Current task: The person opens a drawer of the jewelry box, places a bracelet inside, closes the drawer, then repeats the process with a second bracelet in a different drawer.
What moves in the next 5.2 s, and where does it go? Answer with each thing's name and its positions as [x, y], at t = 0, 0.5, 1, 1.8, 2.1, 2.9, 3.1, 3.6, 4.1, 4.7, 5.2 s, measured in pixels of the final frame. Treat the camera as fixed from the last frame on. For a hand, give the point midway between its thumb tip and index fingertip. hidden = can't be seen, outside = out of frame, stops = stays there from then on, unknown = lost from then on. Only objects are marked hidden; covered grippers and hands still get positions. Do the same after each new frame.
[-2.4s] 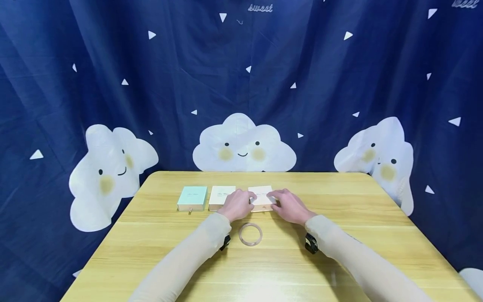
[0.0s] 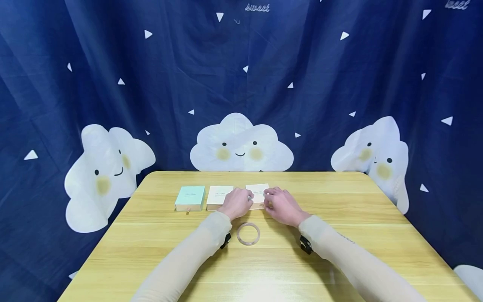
right hand: [265, 209] [263, 209] [262, 209] [264, 212] [264, 214] [266, 218] [266, 219] [267, 220] [265, 219] [254, 225] [249, 232]

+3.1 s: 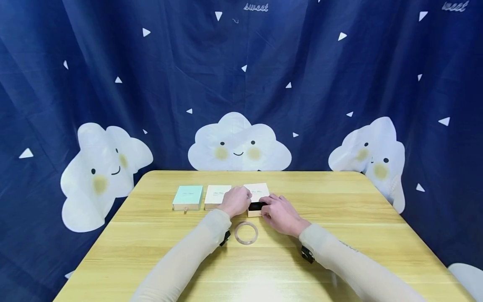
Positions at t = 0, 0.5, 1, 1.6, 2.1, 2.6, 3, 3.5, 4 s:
right hand: [264, 218] [265, 220] [263, 218] [252, 225] [247, 231] [241, 239] [239, 242] stops

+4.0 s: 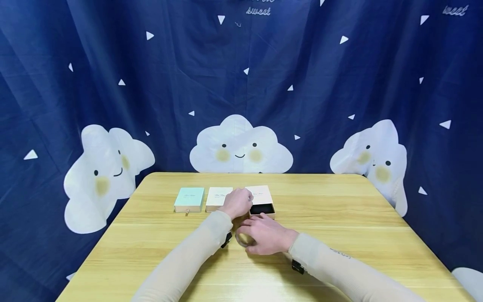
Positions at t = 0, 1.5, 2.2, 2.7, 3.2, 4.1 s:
pale pink bangle bracelet: [245, 236] [252, 239] [258, 232] [262, 226] [264, 219] [262, 212]
right hand: [240, 244] [244, 244] [251, 236] [255, 227] [257, 217] [253, 209]

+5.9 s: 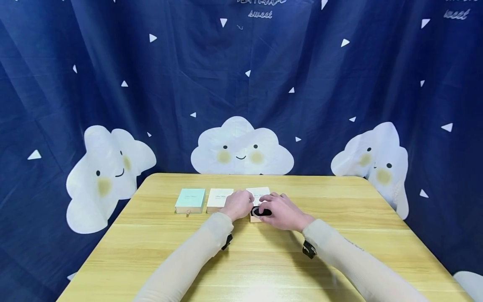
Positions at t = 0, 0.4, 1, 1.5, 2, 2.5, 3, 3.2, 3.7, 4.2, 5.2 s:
right hand: [259, 218] [261, 220] [260, 218] [260, 217] [260, 217] [259, 217] [259, 217] [260, 214] [263, 209] stops

